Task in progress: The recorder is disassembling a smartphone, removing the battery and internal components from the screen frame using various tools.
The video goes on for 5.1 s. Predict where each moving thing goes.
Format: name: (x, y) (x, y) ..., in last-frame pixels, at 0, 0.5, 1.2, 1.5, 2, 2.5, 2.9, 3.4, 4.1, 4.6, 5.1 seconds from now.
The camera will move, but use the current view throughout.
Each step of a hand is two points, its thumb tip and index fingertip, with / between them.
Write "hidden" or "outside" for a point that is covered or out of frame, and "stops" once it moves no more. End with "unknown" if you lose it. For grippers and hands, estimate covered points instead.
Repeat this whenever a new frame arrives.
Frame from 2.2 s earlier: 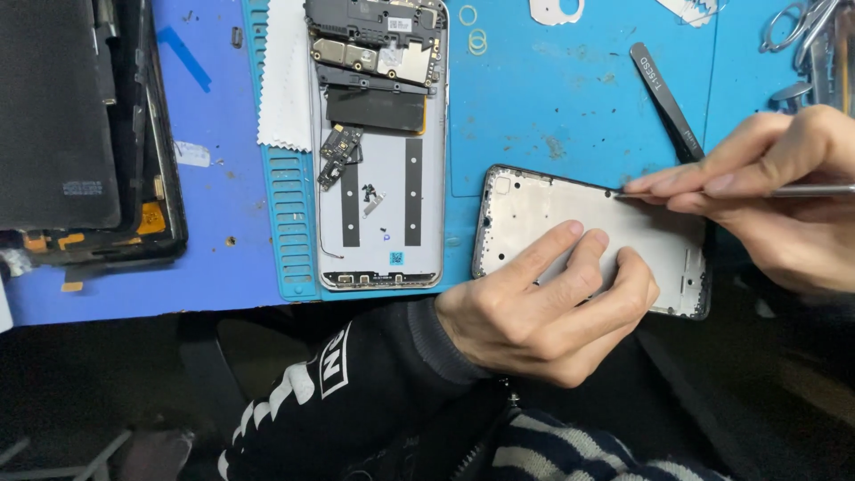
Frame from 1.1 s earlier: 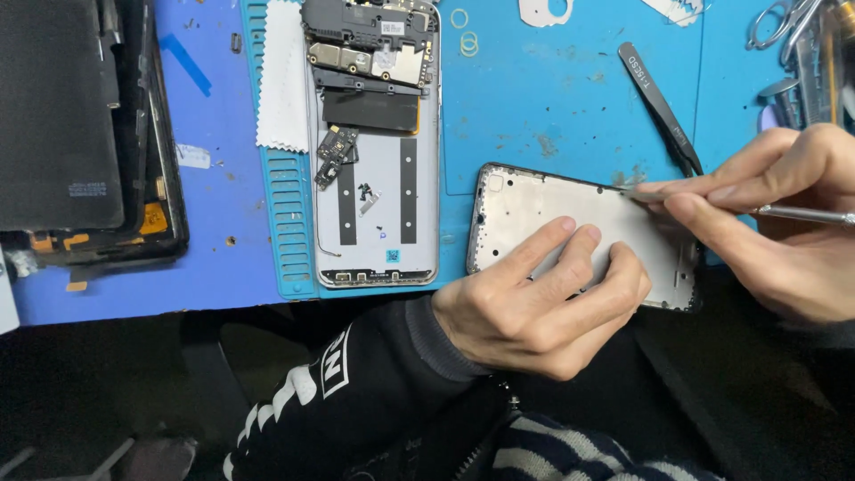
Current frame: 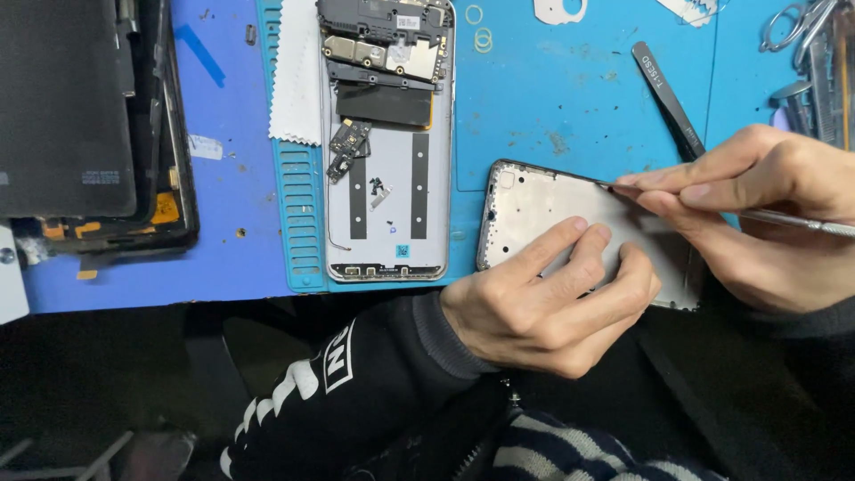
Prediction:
phone screen frame: (593, 235) (593, 239) (593, 244) (592, 244) (590, 240) (594, 240) (612, 231) (597, 241) (587, 242) stops
metal scraper tool: (743, 212) (787, 204) (738, 229) (740, 227) (766, 239) (777, 188) (771, 187) (736, 232) (724, 220) stops
left hand: (625, 289)/(618, 262) (612, 276)/(619, 255) (616, 292)/(616, 266) (609, 291)/(617, 263) (615, 286)/(614, 259) (617, 277)/(623, 255) (634, 275)/(647, 246) (633, 292)/(632, 262) (613, 298)/(619, 266) stops
right hand: (661, 196)/(700, 191) (725, 184)/(740, 193) (673, 175)/(679, 184) (668, 181)/(686, 169) (718, 206)/(715, 191) (702, 163)/(733, 149) (714, 173)/(736, 166) (659, 219)/(684, 205) (651, 197)/(694, 185) (650, 198)/(693, 188) (649, 190)/(694, 189)

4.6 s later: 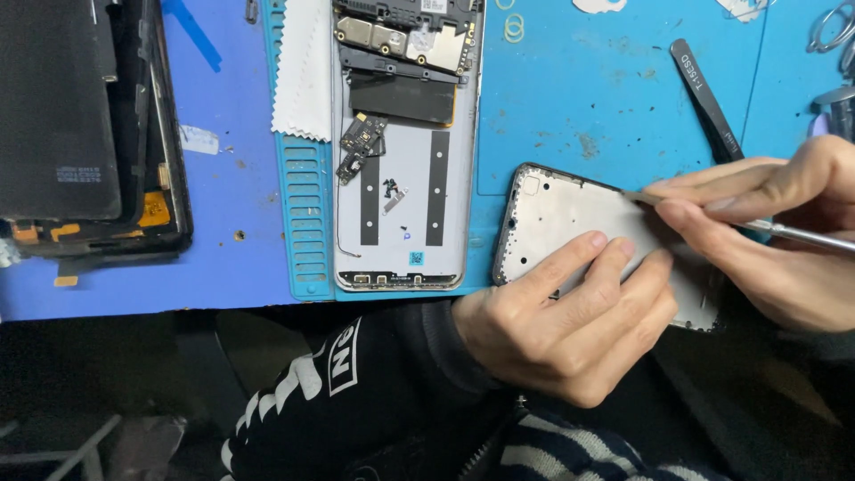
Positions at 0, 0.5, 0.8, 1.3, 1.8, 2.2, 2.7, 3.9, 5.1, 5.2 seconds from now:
phone screen frame: (613, 247) (615, 249) (617, 252) (634, 251) (639, 253) (627, 257) (624, 257) (615, 258) stops
metal scraper tool: (761, 226) (769, 227) (771, 231) (804, 267) (779, 284) (785, 292) (754, 291) (743, 305) (741, 275) (758, 281)
left hand: (641, 312)/(651, 275) (643, 315)/(653, 277) (643, 315)/(659, 278) (660, 295)/(674, 271) (664, 304)/(689, 275) (656, 310)/(679, 281) (662, 321)/(671, 283) (660, 327)/(672, 283) (640, 325)/(664, 285) (640, 323)/(661, 284)
right hand: (681, 201)/(732, 194) (682, 193)/(734, 195) (680, 196)/(735, 199) (729, 238)/(764, 225) (701, 237)/(716, 237) (704, 258)/(730, 251) (695, 266)/(678, 230) (680, 278)/(671, 251) (651, 246)/(678, 236) (663, 246)/(691, 241)

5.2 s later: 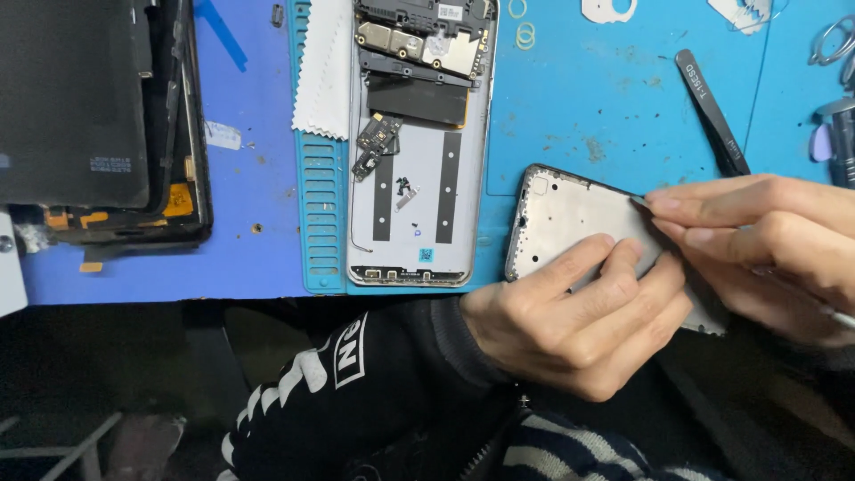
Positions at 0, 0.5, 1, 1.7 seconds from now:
metal scraper tool: (759, 270) (743, 263) (760, 269) (719, 277)
left hand: (647, 308)/(667, 271) (649, 307)/(664, 270) (653, 313)/(671, 273) (656, 327)/(662, 284)
right hand: (667, 238)/(694, 232) (667, 230)/(690, 223) (666, 230)/(695, 231) (630, 231)/(636, 214)

